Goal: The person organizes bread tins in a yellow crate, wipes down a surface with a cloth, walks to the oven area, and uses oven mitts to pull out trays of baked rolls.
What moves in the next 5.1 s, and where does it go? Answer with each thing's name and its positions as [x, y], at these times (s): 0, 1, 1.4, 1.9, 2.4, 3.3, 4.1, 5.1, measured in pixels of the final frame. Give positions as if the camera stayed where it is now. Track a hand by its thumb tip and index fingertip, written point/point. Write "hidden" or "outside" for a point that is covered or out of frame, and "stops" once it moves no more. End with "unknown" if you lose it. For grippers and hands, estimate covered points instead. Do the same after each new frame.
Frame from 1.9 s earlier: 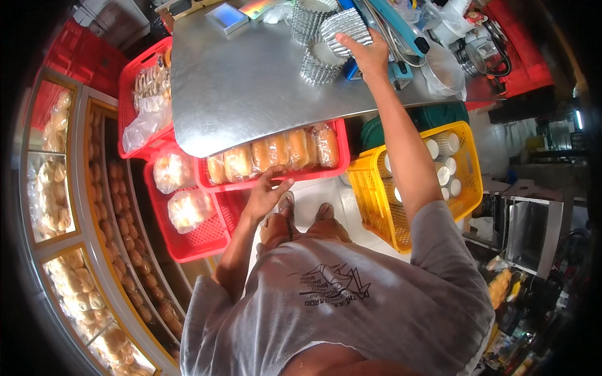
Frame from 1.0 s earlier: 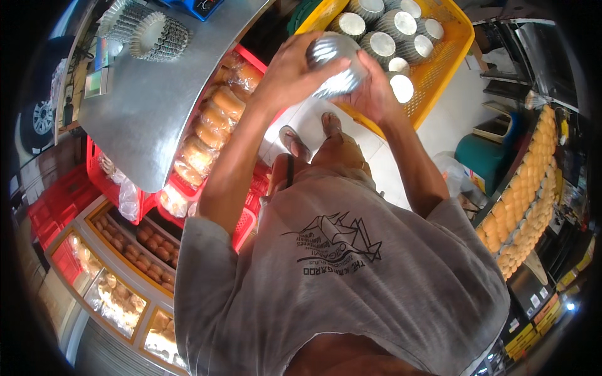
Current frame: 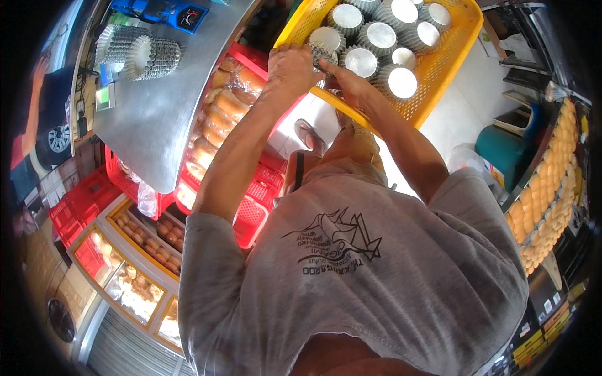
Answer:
left hand: [321, 75]/[305, 51] [307, 75]/[303, 55] [312, 80]/[309, 48] [324, 85]/[312, 37] [318, 81]/[306, 40] [327, 76]/[295, 37] [328, 81]/[318, 49] [325, 81]/[310, 62]
right hand: [321, 60]/[315, 73] [323, 54]/[312, 64] [323, 58]/[310, 61] [329, 61]/[313, 55] [321, 72]/[321, 51] [327, 54]/[325, 46] [380, 21]/[363, 12] [353, 44]/[367, 22]

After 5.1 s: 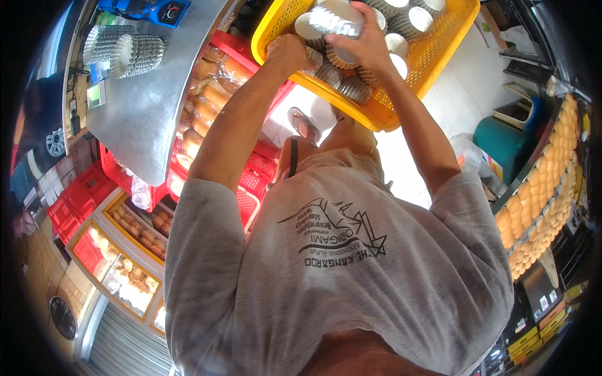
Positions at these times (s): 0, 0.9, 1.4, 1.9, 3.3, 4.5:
stack of fluted metal tins: [337, 19] [314, 26] stops
stack of fluted metal tins: [131, 55] [131, 55] [136, 42] [127, 53] [356, 77] [347, 81]
left hand: [312, 68]/[297, 49] [309, 46]/[289, 26] [160, 40]/[127, 39] [138, 53]/[120, 55] [362, 101]/[339, 61] [322, 65]/[314, 56]
right hand: [337, 29]/[353, 6] [337, 39]/[344, 23] [286, 64]/[283, 47] [274, 67]/[274, 50] [375, 71]/[358, 59] [344, 81]/[358, 72]

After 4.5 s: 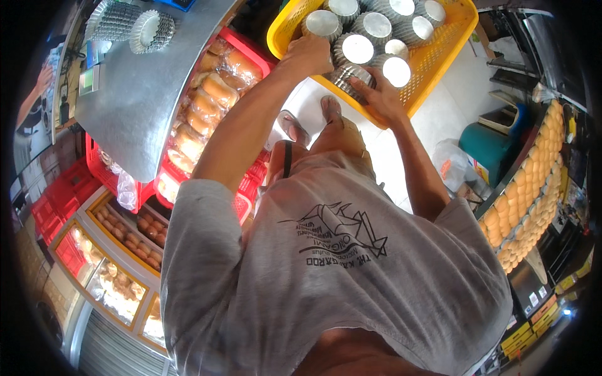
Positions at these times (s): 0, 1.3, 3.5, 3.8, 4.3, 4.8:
stack of fluted metal tins: [353, 80] [335, 71] stops
stack of fluted metal tins: [152, 33] [152, 33] [369, 91] [366, 90] [370, 94] [370, 94]
stack of fluted metal tins: [100, 20] [100, 20] [100, 20] [100, 20] [100, 20] [112, 13]
left hand: [328, 63]/[320, 54] [269, 18]/outside [274, 60]/[269, 45] [221, 87]/[209, 76] [148, 26]/[122, 40] [130, 7]/[103, 6]
right hand: [352, 79]/[362, 73] [338, 82]/[348, 96] [369, 102]/[378, 89] [374, 105]/[381, 98] [397, 48]/[405, 32] [379, 72]/[388, 54]

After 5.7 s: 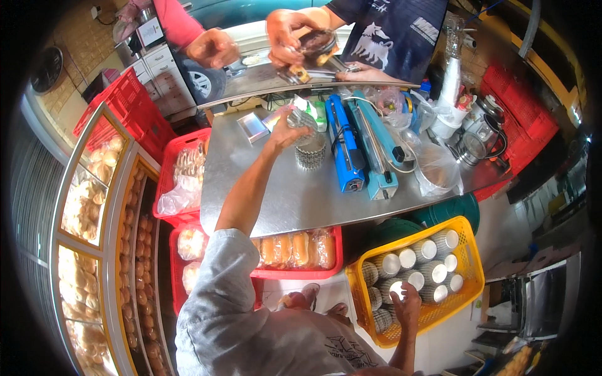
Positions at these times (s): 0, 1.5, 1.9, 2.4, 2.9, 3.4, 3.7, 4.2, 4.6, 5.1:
stack of fluted metal tins: [302, 125] [426, 327] [445, 302] [425, 301] [422, 302] [422, 301] [421, 301] [424, 301] [428, 299] [423, 302]
left hand: [313, 131]/[300, 110] [401, 322]/[402, 316] [400, 326]/[412, 316] [391, 329]/[409, 314] [390, 329]/[409, 315] [391, 329]/[410, 315] [392, 330]/[410, 314] [402, 327]/[424, 311] [420, 317]/[433, 301] [418, 315]/[430, 297]
right hand: [393, 295]/[405, 285] [423, 339]/[440, 322] [438, 308]/[455, 297] [430, 292]/[427, 299] [427, 295]/[430, 298] [425, 302]/[430, 301] [425, 303]/[429, 302] [430, 293]/[431, 297] stops

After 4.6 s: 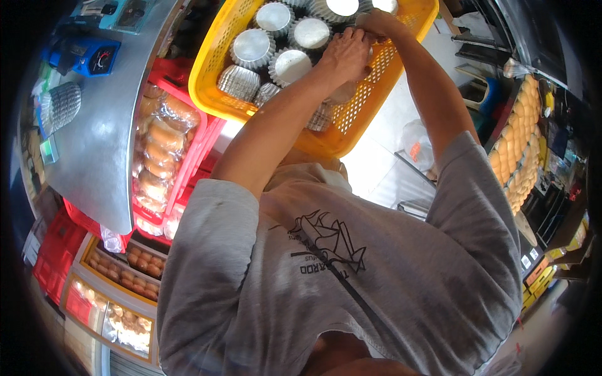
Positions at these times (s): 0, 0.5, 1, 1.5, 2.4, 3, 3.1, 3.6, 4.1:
stack of fluted metal tins: [356, 42] [354, 49] [349, 51] [346, 55] [328, 60] [304, 67] [304, 67] [304, 67] hidden
stack of fluted metal tins: [59, 106] [59, 106] [59, 106] [59, 106] [59, 106] [71, 112] [71, 112] [50, 143] [283, 93]
left hand: [366, 71]/[367, 41] [361, 68]/[359, 36] [340, 96]/[340, 76] [342, 98]/[344, 77] [71, 88]/[40, 110] [86, 106]/[58, 107] [86, 106]/[58, 108] [55, 147]/[52, 135] [266, 93]/[274, 66]
right hand: [366, 31]/[367, 31] [362, 31]/[367, 34] [348, 55]/[350, 54] [342, 60]/[346, 59] [320, 72]/[326, 63] [201, 118]/[200, 103] [192, 122]/[189, 106] [174, 131]/[173, 88] [305, 113]/[297, 61]

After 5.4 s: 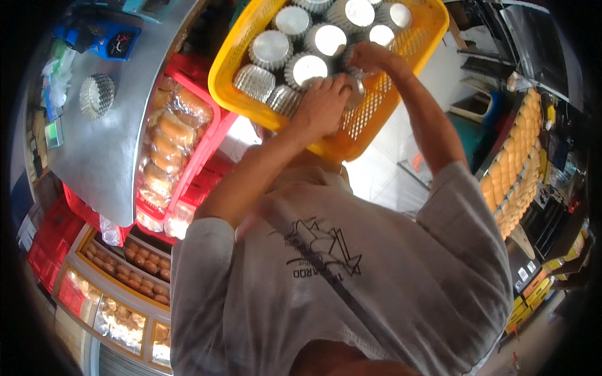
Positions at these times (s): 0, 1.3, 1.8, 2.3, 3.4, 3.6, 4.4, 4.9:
stack of fluted metal tins: [97, 96] [97, 96] [130, 90] [368, 67] [366, 59] stops
left hand: [338, 115]/[346, 89] [241, 64]/[214, 36] [140, 89]/[136, 74] [371, 45]/[383, 53] [255, 92]/[247, 65] [235, 93]/[251, 58] [365, 159]/[365, 140] [323, 140]/[309, 134]
right hand: [352, 66]/[365, 64] [364, 65]/[369, 62] [253, 128]/[250, 64] [345, 90]/[379, 36] [464, 69]/[414, 49] [485, 139]/[444, 104] [384, 203]/[384, 200] [422, 162]/[421, 161]

